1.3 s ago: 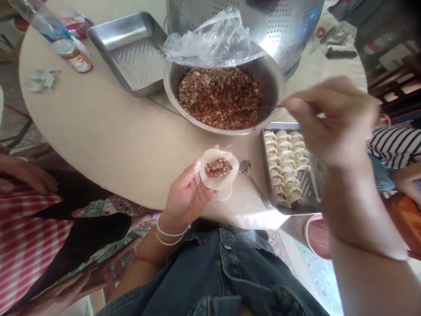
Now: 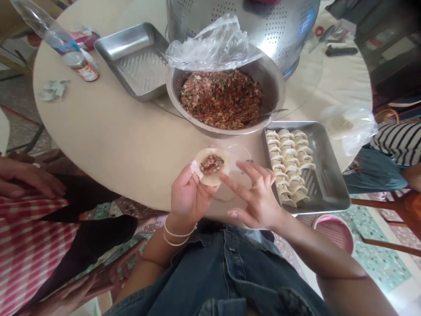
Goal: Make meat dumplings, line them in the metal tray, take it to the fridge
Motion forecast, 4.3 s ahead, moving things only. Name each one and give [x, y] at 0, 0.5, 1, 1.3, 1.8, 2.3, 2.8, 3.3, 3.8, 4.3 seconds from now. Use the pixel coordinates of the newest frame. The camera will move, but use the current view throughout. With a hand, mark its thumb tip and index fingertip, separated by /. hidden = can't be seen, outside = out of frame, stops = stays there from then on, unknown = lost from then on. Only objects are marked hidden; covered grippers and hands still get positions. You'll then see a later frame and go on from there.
round dumpling wrapper: [212, 166] [207, 169] [216, 174] [211, 176] [213, 174] [206, 174] [213, 171] [222, 179] stops
left hand: [197, 160]/[214, 148] [189, 162]/[209, 153] [198, 164]/[222, 157] [192, 165]/[214, 158] [193, 165]/[215, 157] [180, 165]/[206, 154] [177, 164]/[215, 157] [190, 163]/[228, 160] [194, 164]/[234, 160] [190, 164]/[232, 161]
right hand: [229, 214]/[222, 175] [230, 170]/[233, 160] [238, 192]/[221, 163] [243, 173]/[227, 158] [242, 181]/[220, 156] [228, 161]/[231, 165] [209, 225]/[201, 184] [240, 217]/[227, 191] [231, 229]/[222, 209] [242, 213]/[232, 188]

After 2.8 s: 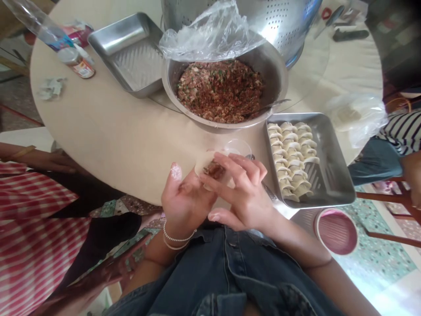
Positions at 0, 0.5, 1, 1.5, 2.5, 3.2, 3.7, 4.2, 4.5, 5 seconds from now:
round dumpling wrapper: [211, 167] [221, 174] [227, 174] [224, 174] [233, 183] [232, 183] [230, 179] [220, 169] [223, 165] [230, 183]
left hand: [175, 160]/[213, 153] [188, 159]/[227, 155] [192, 160]/[233, 155] [188, 160]/[231, 156] [216, 173]/[243, 168] [212, 168]/[236, 154] [220, 178]/[240, 162] [214, 171]/[211, 149] [232, 186]/[229, 160] [245, 200]/[236, 160]
right hand: [207, 221]/[200, 180] [239, 213]/[227, 186] [231, 225]/[222, 205] [242, 209]/[232, 183] [242, 190]/[238, 189] [241, 179]/[239, 172] [237, 176]/[241, 172] [227, 168]/[229, 161] [228, 173]/[229, 158] [231, 179]/[232, 173]

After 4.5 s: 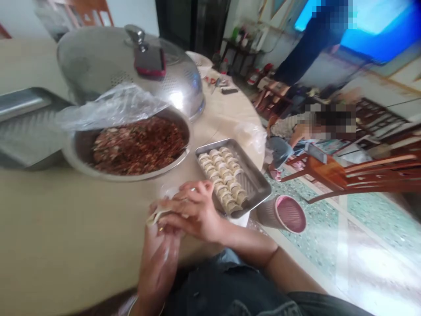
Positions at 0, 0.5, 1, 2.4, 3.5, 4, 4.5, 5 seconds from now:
round dumpling wrapper: [157, 216] [167, 231] [166, 241] [171, 231] [172, 232] [172, 241] [178, 245] [179, 241]
left hand: [170, 234]/[164, 206] [185, 242]/[166, 206] [185, 236]/[180, 209] [168, 224]/[166, 205] [157, 241]/[165, 209] [164, 220]/[181, 212] [168, 227]/[193, 221] [171, 220]/[192, 212]
right hand: [162, 222]/[161, 206] [169, 226]/[166, 221] [172, 229]/[162, 229] [169, 270]/[162, 218] [180, 228]/[170, 214] [177, 251]/[167, 222] [186, 254]/[177, 235] [184, 245]/[179, 237]

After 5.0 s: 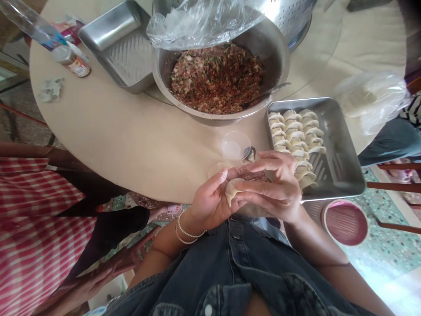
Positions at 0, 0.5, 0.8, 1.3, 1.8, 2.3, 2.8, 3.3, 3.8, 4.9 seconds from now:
round dumpling wrapper: [235, 190] [241, 194] [326, 154] [317, 154] [323, 162] [321, 160] stops
round dumpling wrapper: [220, 170] [220, 170] [220, 170] [220, 170] [220, 170] [220, 170] [220, 170] [224, 183] [228, 195] [205, 169]
left hand: [230, 169]/[257, 170] [231, 167]/[260, 171] [217, 175]/[235, 169] [212, 174]/[212, 166] [218, 176]/[217, 164] [217, 171]/[217, 167] [215, 169]/[214, 169] [218, 187]/[220, 180] [216, 189]/[220, 186] [202, 173]/[205, 166]
right hand: [240, 197]/[237, 188] [243, 202]/[235, 187] [329, 158]/[327, 151] [320, 157]/[312, 153] [322, 163]/[317, 154] [230, 176]/[227, 164] [229, 175]/[227, 167] [233, 183]/[231, 182] [239, 200]/[236, 197] [266, 89]/[264, 88]

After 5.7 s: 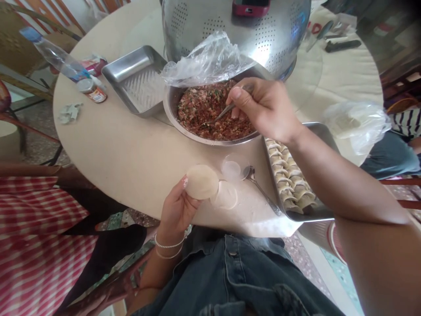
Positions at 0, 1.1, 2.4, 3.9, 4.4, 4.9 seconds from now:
long metal spoon with meat on it: [230, 106] [233, 123] [242, 100] hidden hidden hidden
round dumpling wrapper: [202, 182] [207, 180] [204, 180] [227, 178] stops
left hand: [188, 176]/[195, 173] [191, 175]/[204, 172] [188, 177]/[197, 164] [207, 171]/[225, 165] [211, 172]/[230, 169] [211, 173]/[231, 170]
right hand: [228, 89]/[230, 109] [243, 126]/[233, 127] [257, 80]/[251, 93] unknown

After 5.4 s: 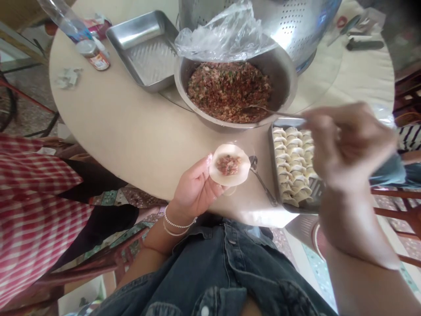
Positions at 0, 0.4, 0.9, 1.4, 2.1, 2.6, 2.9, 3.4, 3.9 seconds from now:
round dumpling wrapper: [230, 165] [208, 164] [211, 164] [215, 163] [210, 163] [217, 168] [209, 165] [215, 166] [216, 168]
left hand: [211, 156]/[231, 151] [191, 157]/[208, 146] [193, 157]/[211, 148] [199, 155]/[216, 150] [193, 155]/[211, 148] [196, 156]/[220, 154] [187, 154]/[210, 150] [193, 156]/[217, 155] [192, 155]/[219, 154]
right hand: [312, 130]/[296, 123] [266, 146]/[266, 139] [233, 173]/[237, 159] [230, 200]/[226, 160] [241, 164]/[230, 154] [236, 168]/[222, 158] [231, 157]/[232, 160] [206, 209]/[200, 172] [224, 207]/[214, 182]

